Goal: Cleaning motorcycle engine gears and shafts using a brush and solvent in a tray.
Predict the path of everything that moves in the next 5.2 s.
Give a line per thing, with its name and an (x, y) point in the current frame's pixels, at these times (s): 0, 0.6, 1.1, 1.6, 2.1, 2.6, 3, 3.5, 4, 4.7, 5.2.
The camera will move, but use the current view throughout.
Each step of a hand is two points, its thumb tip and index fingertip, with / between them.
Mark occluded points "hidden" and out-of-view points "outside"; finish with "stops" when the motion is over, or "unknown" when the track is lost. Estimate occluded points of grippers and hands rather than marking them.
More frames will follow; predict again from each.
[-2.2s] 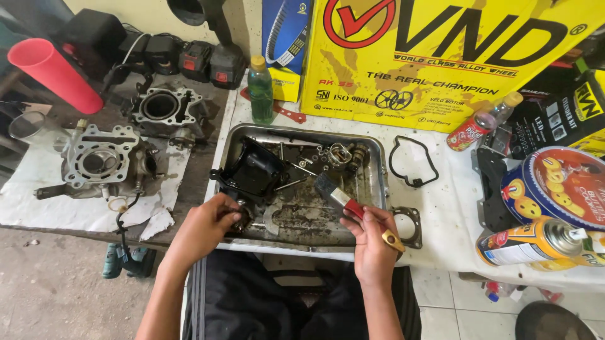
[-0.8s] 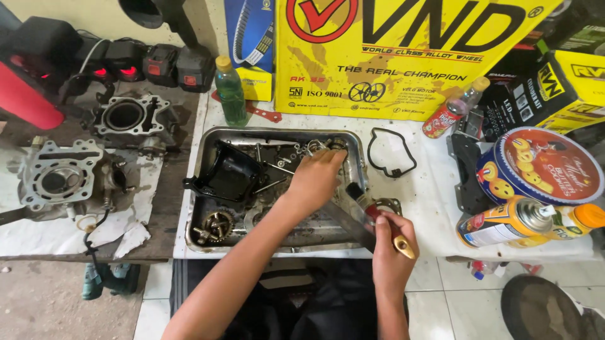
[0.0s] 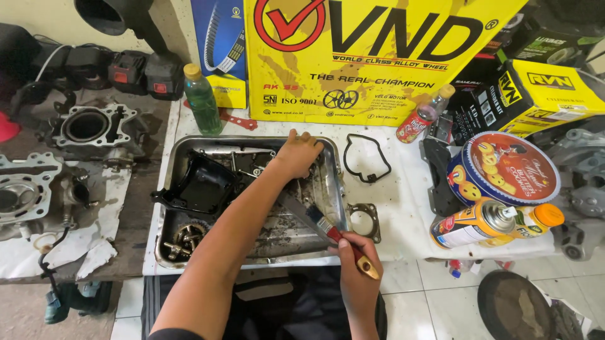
red-handled paintbrush: (337, 236) (324, 221) (317, 190) (281, 221) (285, 222) (278, 226) (283, 213) (293, 216) (294, 212) stops
steel camshaft: (288, 182) (277, 194) (260, 201) (253, 203) (249, 202) (249, 206) (250, 200) (253, 201) (252, 206) (251, 207) (249, 198)
left hand: (301, 171)/(313, 150) (275, 207)/(275, 181) (250, 178)/(267, 182) (242, 185)/(256, 178) (239, 186)/(252, 180) (247, 188)/(250, 184) (237, 188)/(252, 182) (244, 190)/(252, 178) (242, 190)/(256, 182) (244, 191)/(259, 185) (255, 201)/(255, 182)
right hand: (342, 245)/(341, 236) (328, 225)/(329, 220) (305, 191)/(311, 186) (277, 227)/(281, 221) (283, 225)/(285, 220) (278, 235)/(280, 217) (284, 224)/(282, 209) (292, 226)/(288, 216) (298, 214)/(294, 207) stops

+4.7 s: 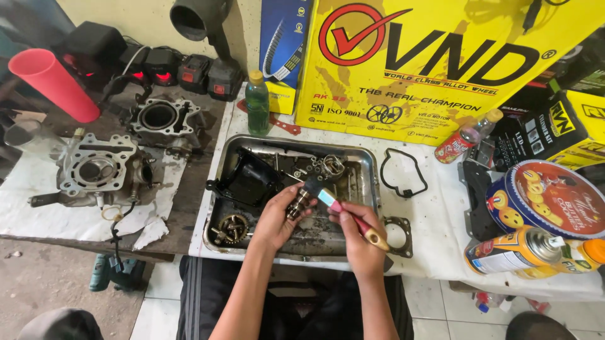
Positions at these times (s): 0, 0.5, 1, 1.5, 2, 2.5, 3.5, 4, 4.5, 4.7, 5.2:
left hand: (293, 188)/(306, 185) (302, 198)/(302, 181) (307, 204)/(302, 181) (309, 200)/(295, 178) (302, 195)/(300, 183) (293, 190)/(305, 190) (297, 190)/(299, 180) (304, 191)/(304, 188) (289, 184)/(300, 196) stops

